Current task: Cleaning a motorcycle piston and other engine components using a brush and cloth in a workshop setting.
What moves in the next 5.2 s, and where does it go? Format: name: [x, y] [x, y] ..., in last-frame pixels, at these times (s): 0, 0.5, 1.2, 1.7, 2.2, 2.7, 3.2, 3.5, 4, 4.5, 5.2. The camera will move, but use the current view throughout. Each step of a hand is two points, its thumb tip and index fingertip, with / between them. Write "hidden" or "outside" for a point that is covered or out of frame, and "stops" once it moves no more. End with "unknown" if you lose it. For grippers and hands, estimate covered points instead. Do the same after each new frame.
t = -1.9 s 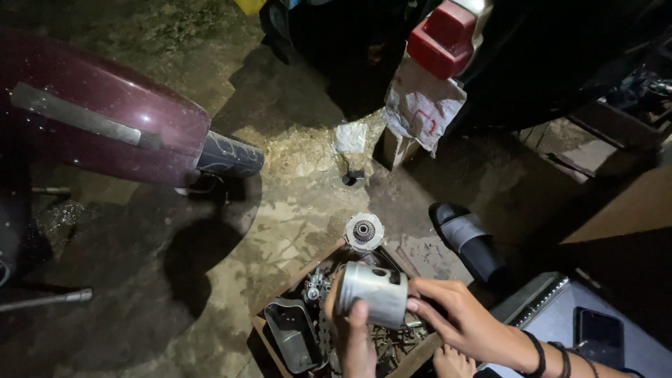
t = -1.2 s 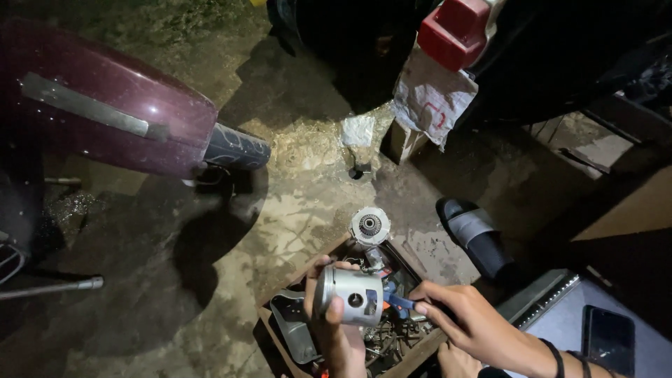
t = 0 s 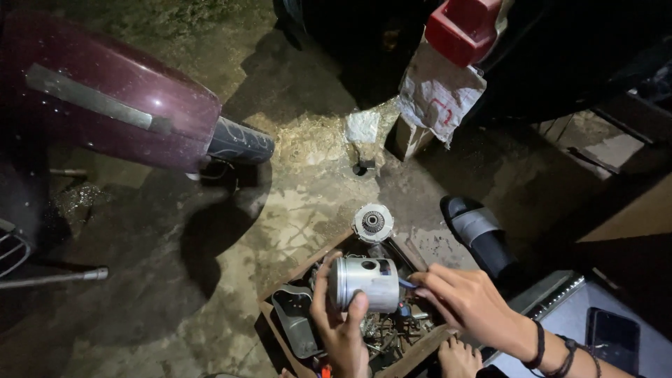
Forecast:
silver metal piston: [364, 285] [318, 289] [356, 294] [322, 297] [340, 302] [344, 289] [338, 283] [354, 291] [353, 292] [358, 289] [353, 294]
blue-handled brush: [412, 286] [591, 342] [403, 312] [393, 305] [381, 325] [434, 277] [439, 286] [429, 284] [431, 289] [416, 302] [414, 323]
left hand: [365, 297]/[340, 252] [308, 302]/[296, 293] [353, 304]/[336, 268] [308, 299]/[312, 265] [336, 305]/[328, 262] [319, 302]/[334, 284] [325, 311]/[328, 271] [346, 316]/[325, 291] [338, 319]/[345, 318] [343, 315]/[339, 283] [341, 311]/[354, 272]
right hand: [420, 291]/[416, 281] [582, 348]/[587, 344] [416, 314]/[414, 304] [404, 307]/[400, 304] [384, 320]/[388, 334] [451, 281]/[450, 284] [447, 296]/[450, 301] [430, 295]/[435, 292] [434, 304]/[437, 295] [433, 315]/[446, 319] [430, 329]/[432, 329]

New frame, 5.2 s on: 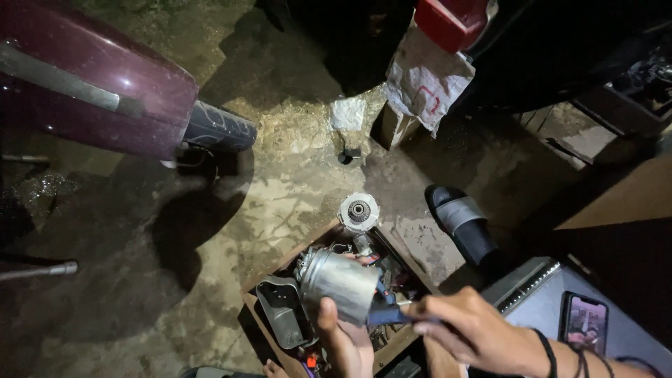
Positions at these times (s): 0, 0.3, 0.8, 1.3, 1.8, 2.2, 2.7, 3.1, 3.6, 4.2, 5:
silver metal piston: [340, 287] [343, 283] [343, 285] [337, 285] [345, 291] [336, 291] [342, 286] [352, 278] [327, 275] [368, 279] [348, 283]
blue-handled brush: [402, 315] [400, 296] [403, 301] [409, 276] [407, 284] [396, 289] [401, 284] [404, 285] [443, 270] [418, 303] [404, 313]
left hand: [329, 304]/[341, 264] [331, 305]/[334, 275] [326, 306]/[340, 268] [325, 312]/[325, 291] [337, 315]/[324, 287] [336, 313]/[309, 280] [345, 303]/[318, 282] [348, 296]/[321, 267] [297, 284]/[321, 256] [356, 298]/[352, 261] [356, 299]/[327, 255]
right hand: [417, 320]/[420, 320] [419, 307]/[420, 305] [419, 319]/[411, 311] [422, 289]/[428, 286] [417, 293]/[425, 291] [407, 300]/[408, 294] [416, 297]/[418, 290] [418, 295]/[415, 285] [454, 294]/[443, 263] [414, 315]/[408, 296] [409, 322]/[397, 316]

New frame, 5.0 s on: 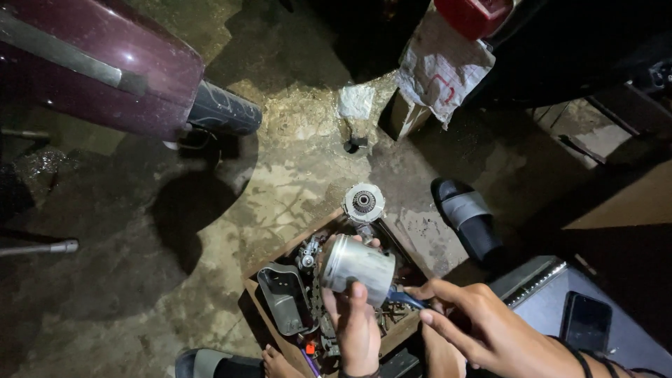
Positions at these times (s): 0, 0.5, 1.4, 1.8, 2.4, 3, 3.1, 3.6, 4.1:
silver metal piston: [359, 271] [368, 266] [334, 274] [355, 263] [361, 276] [366, 273] [358, 276] [344, 280] [338, 278]
blue-handled brush: [416, 303] [420, 297] [418, 296] [416, 291] [419, 286] [423, 282] [421, 285] stops
left hand: [368, 288]/[338, 243] [375, 279]/[343, 249] [326, 271]/[326, 235] [344, 280]/[324, 244] [368, 286]/[332, 254] [375, 285]/[334, 255] [365, 287]/[326, 253] [344, 302]/[316, 258] [321, 304]/[323, 260]
right hand: [422, 312]/[409, 305] [425, 305]/[413, 288] [444, 320]/[428, 298] [421, 300]/[409, 291] [416, 293]/[414, 296] [419, 290]/[413, 296] [425, 289]/[418, 297] [429, 292]/[426, 308] [433, 298]/[428, 303]

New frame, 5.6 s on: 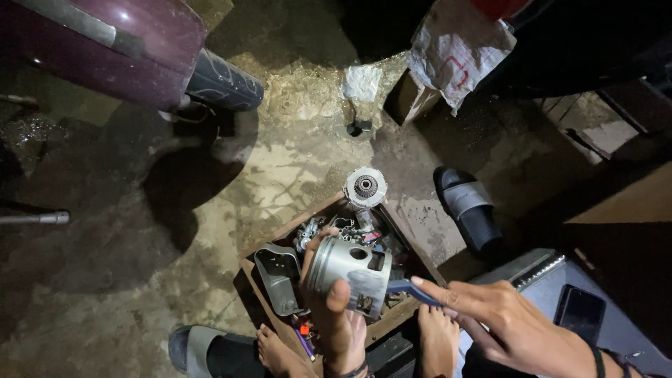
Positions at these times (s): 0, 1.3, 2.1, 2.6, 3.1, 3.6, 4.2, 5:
silver metal piston: [350, 276] [354, 286] [346, 282] [378, 272] [368, 265] [371, 287] [369, 269] [385, 280]
blue-handled brush: [422, 295] [422, 279] [424, 306] [476, 306] [485, 274] [481, 247] [444, 248] [469, 249]
left hand: [343, 285]/[334, 228] [346, 291]/[338, 243] [332, 292]/[331, 242] [382, 288]/[354, 232] [345, 284]/[354, 242] [344, 287]/[369, 256] [339, 272]/[357, 240] [364, 276]/[375, 244]
right hand: [456, 321]/[416, 280] [470, 296]/[436, 275] [454, 315]/[420, 296] [486, 298]/[455, 279] [498, 291]/[488, 283] [495, 273]/[498, 260] [485, 256]/[479, 250] [446, 256]/[486, 255]

